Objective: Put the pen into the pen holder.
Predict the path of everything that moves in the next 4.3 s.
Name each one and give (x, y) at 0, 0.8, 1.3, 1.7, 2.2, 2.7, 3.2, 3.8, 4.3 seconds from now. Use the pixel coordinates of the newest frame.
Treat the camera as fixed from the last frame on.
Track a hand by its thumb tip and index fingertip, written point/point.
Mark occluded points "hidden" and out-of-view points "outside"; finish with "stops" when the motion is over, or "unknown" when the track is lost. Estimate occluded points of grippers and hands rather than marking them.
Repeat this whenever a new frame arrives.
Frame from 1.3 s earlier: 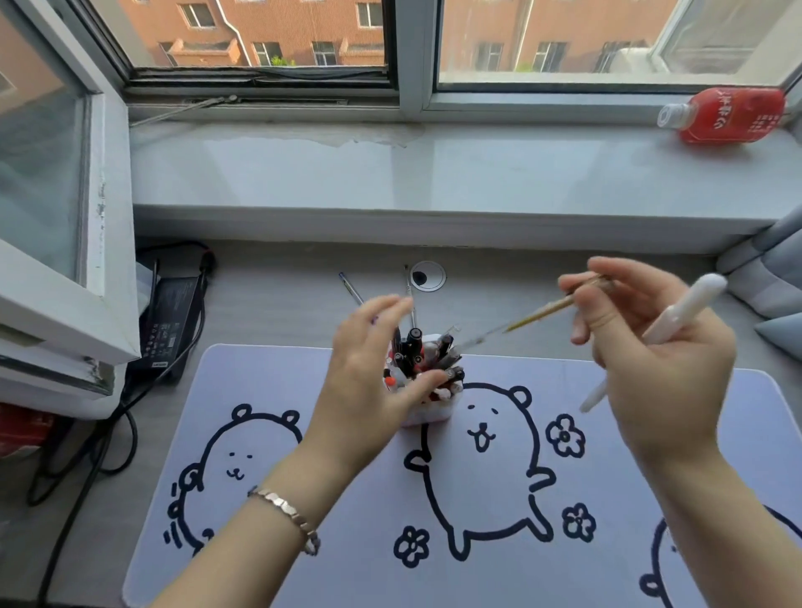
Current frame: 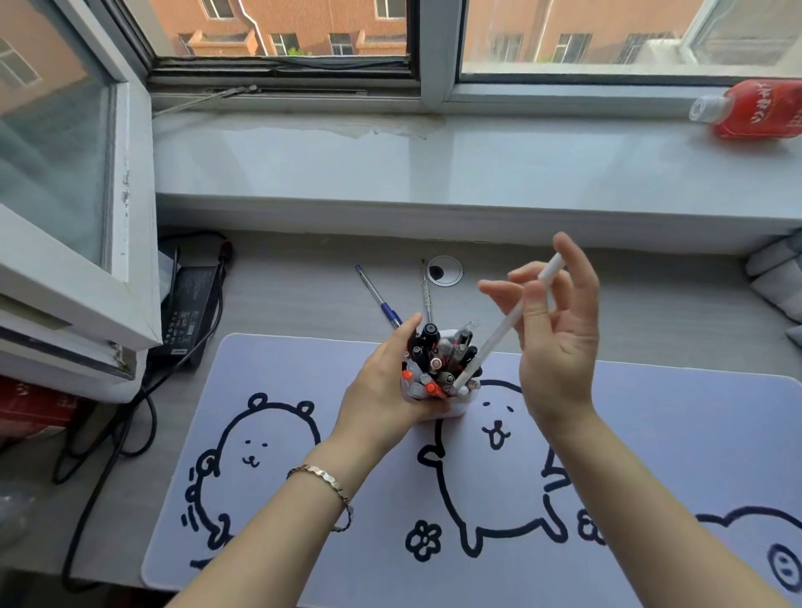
translucent gray pen: (426, 292) (426, 292) (469, 240) (460, 335) hidden hidden hidden hidden hidden
blue and clear ballpoint pen: (380, 298) (380, 298) (380, 298) (380, 298) (380, 298) (368, 302) (386, 333) (415, 344) (408, 342)
left hand: (458, 409)/(426, 313) (461, 406)/(429, 317) (452, 405)/(425, 318) (456, 405)/(426, 315) (382, 374)/(394, 297) (375, 340)/(394, 327) (380, 330)/(378, 294) (413, 339)/(411, 327) (391, 335)/(405, 329)
right hand: (529, 277)/(551, 226) (461, 282)/(463, 275) (461, 253)/(475, 194) (461, 346)/(458, 300) (453, 420)/(474, 312) (449, 407)/(446, 328) (446, 410)/(442, 331) (449, 408)/(446, 330) (443, 410)/(444, 334)

